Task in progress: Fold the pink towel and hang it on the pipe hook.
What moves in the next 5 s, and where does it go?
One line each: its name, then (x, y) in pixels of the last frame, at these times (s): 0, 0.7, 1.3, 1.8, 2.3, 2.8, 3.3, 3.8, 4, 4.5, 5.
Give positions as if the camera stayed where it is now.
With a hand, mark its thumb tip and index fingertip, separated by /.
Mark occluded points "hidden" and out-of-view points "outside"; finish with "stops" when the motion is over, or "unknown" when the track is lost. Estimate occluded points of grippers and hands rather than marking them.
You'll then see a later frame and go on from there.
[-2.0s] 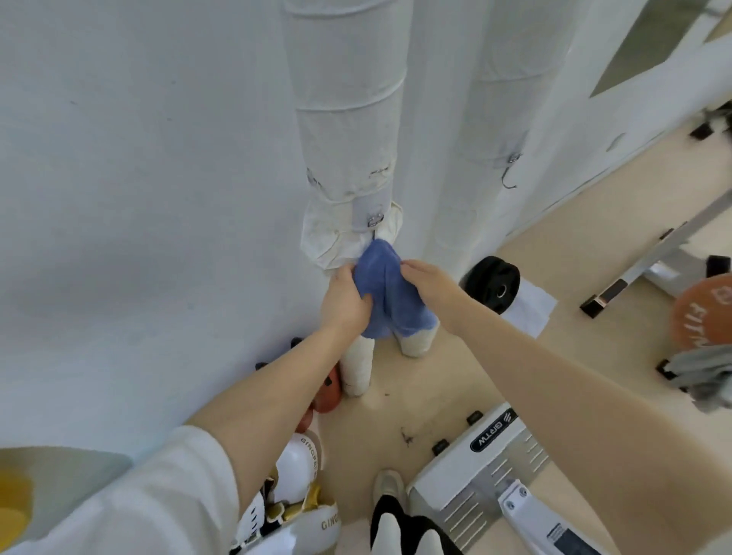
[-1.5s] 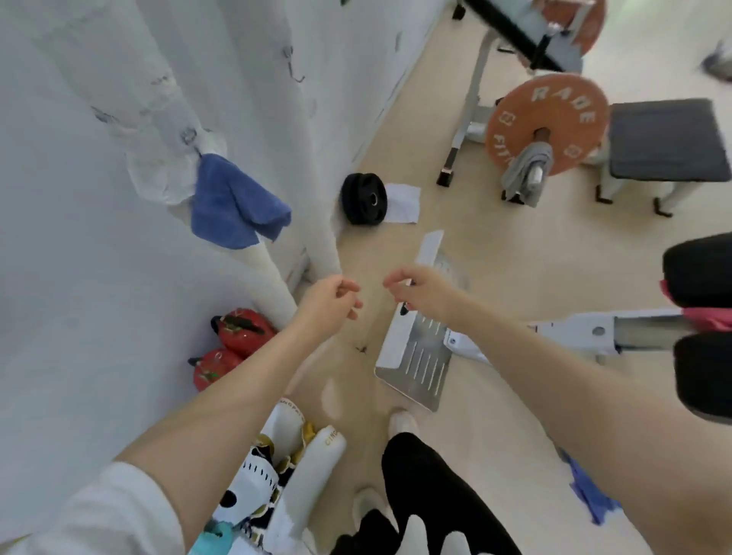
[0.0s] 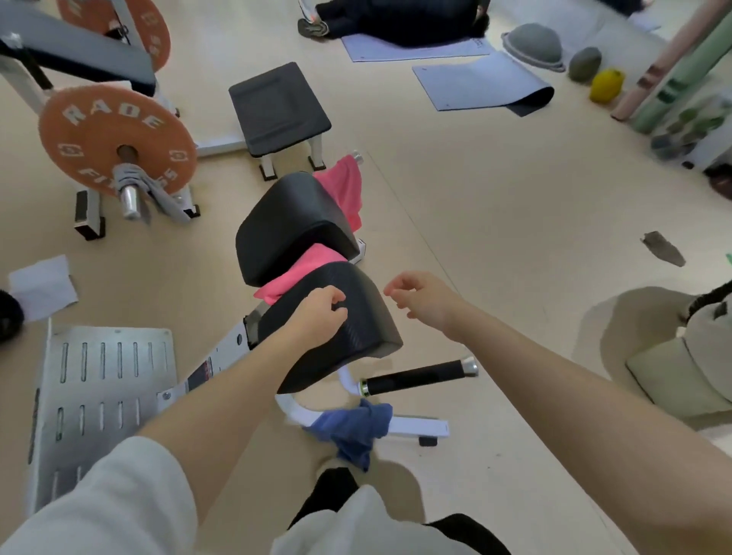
pink towel: (300, 271) (296, 288) (294, 288) (314, 305) (368, 421) (460, 414) (416, 403) (384, 297) (375, 279) (361, 258) (379, 285)
left hand: (344, 307)/(343, 294) (357, 295)/(315, 280) (349, 295)/(303, 296) (336, 266)/(331, 277) (506, 492)/(507, 484) (613, 427)/(619, 421) (547, 465)/(570, 445) (478, 231)/(505, 215) (448, 210)/(471, 200) (448, 178)/(445, 164) (430, 197)/(426, 197)
right hand: (393, 290)/(384, 295) (326, 241)/(316, 242) (322, 245)/(333, 240) (361, 263)/(361, 260) (480, 330)/(491, 328) (646, 434)/(670, 450) (540, 338)/(543, 334) (473, 205)/(485, 206) (475, 203)/(464, 210) (411, 158)/(419, 168) (460, 179)/(427, 188)

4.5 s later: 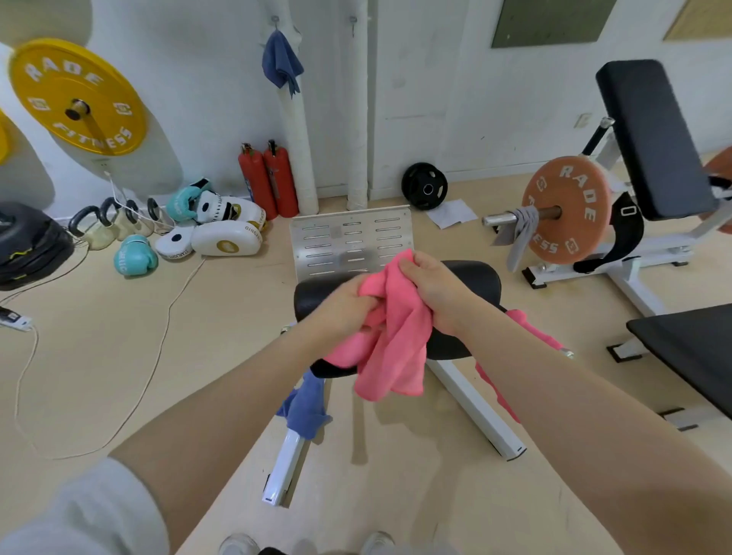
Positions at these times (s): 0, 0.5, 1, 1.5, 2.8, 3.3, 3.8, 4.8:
pink towel: (391, 326) (357, 340) (315, 299) (324, 349) (410, 350) (431, 378) (367, 361) (298, 352)
left hand: (381, 303)/(398, 301) (348, 272)/(360, 280) (293, 249)/(293, 268) (322, 270)/(328, 269) (403, 286)/(431, 297) (413, 288)/(436, 297) (367, 263)/(380, 276) (276, 249)/(275, 272)
right hand: (398, 260)/(384, 265) (353, 285)/(354, 265) (345, 285)/(342, 269) (341, 276)/(315, 246) (395, 303)/(389, 304) (397, 285)/(410, 285) (380, 306)/(382, 318) (293, 299)/(312, 322)

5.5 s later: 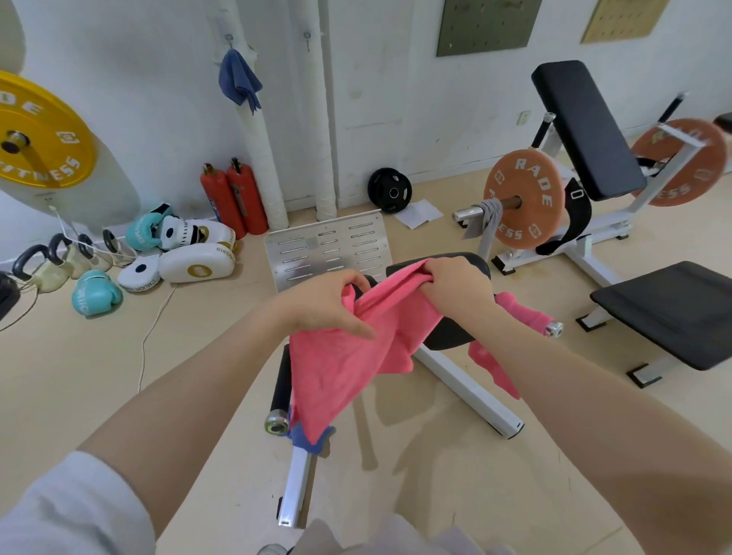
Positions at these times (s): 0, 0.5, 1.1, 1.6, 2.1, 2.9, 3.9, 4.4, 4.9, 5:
pink towel: (357, 343) (381, 331) (421, 337) (431, 315) (435, 315) (427, 325) (229, 280) (42, 209) (83, 175) (94, 155)
left hand: (374, 332)/(374, 293) (348, 279)/(351, 275) (361, 290)/(373, 290) (332, 264)/(340, 268) (368, 252)/(380, 251) (417, 244)/(435, 245) (181, 203)/(186, 197) outside/(29, 189) (61, 137)/(76, 133) (74, 122)/(92, 120)
right hand: (431, 272)/(425, 281) (446, 312)/(454, 320) (488, 268)/(497, 269) (507, 265)/(503, 261) (469, 264)/(467, 251) (433, 238)/(430, 242) (248, 208)/(274, 215) (101, 179)/(78, 147) (98, 137)/(116, 161) (109, 158)/(126, 162)

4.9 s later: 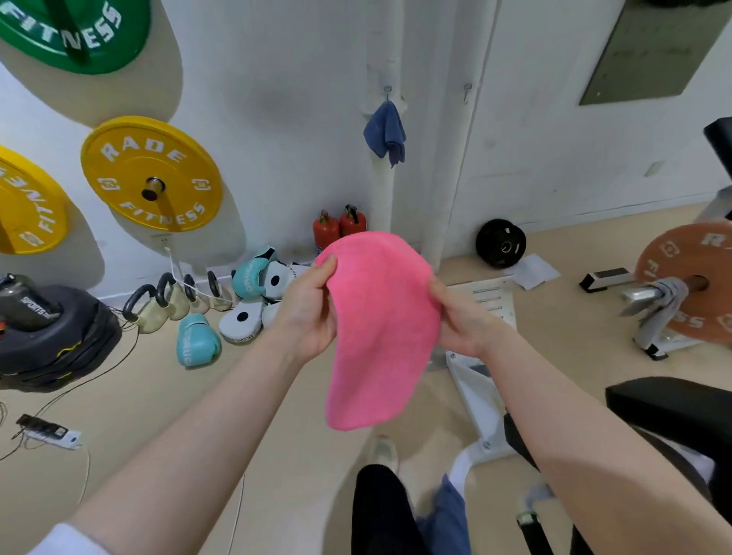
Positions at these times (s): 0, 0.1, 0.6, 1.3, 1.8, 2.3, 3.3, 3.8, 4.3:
pink towel: (380, 324) (367, 280) (389, 176) (391, 130) (440, 108) (463, 108) (464, 124) stops
left hand: (336, 257)/(356, 252) (330, 225)/(351, 223) (331, 186)/(337, 179) (369, 130)/(367, 134) (440, 95)/(440, 99) (457, 100)/(460, 102) (438, 139)/(438, 146) (419, 187)/(423, 193) (451, 327)/(457, 339)
right hand: (413, 273)/(392, 286) (396, 290)/(383, 277) (390, 164)/(379, 170) (406, 120)/(401, 117) (447, 91)/(445, 93) (474, 93)/(475, 95) (464, 138)/(461, 141) (441, 186)/(437, 192) (482, 365)/(475, 367)

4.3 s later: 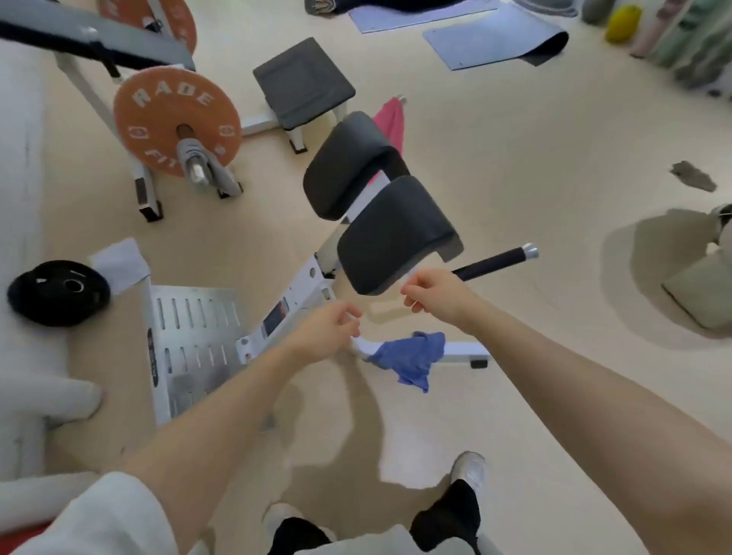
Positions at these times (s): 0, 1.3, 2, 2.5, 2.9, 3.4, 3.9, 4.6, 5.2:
pink towel: (389, 124) (389, 124) (389, 124) (391, 126) (378, 70) outside outside outside (438, 23)
left hand: (353, 322)/(359, 317) (495, 107)/(495, 101) (441, 77)/(432, 77) (394, 94)/(387, 95) (363, 40)/(360, 40) outside outside outside (454, 6)/(468, 7)
right hand: (407, 288)/(403, 297) (517, 87)/(515, 90) (420, 63)/(407, 70) (393, 101)/(388, 109) (347, 38)/(347, 48) outside outside outside outside

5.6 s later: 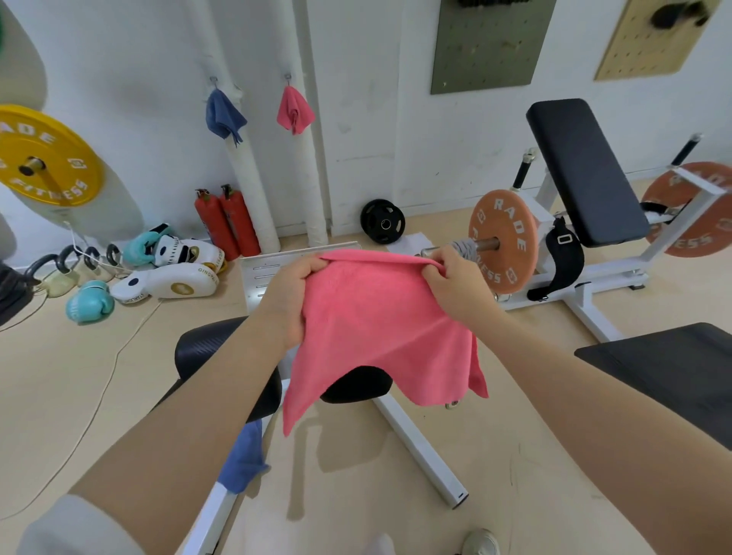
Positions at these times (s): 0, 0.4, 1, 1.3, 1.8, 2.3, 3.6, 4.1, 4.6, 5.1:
pink towel: (383, 326) (399, 302) (377, 351) (354, 314) (360, 377) (392, 355) (594, 369) (656, 413) (621, 387) (486, 363)
left hand: (331, 261)/(343, 264) (333, 248)/(352, 235) (402, 287)/(403, 272) (332, 247)/(341, 231) (375, 328)/(375, 276) (380, 293)/(384, 302) (540, 295)/(551, 296) (596, 298)/(604, 311) (525, 282)/(565, 294) (393, 277)/(409, 279)
right hand: (428, 264)/(428, 269) (467, 256)/(452, 263) (373, 272)/(385, 272) (387, 281)/(391, 288) (361, 292)/(350, 303) (421, 288)/(432, 305) (590, 308)/(584, 318) (600, 303)/(598, 291) (599, 343)/(602, 338) (524, 365)/(565, 365)

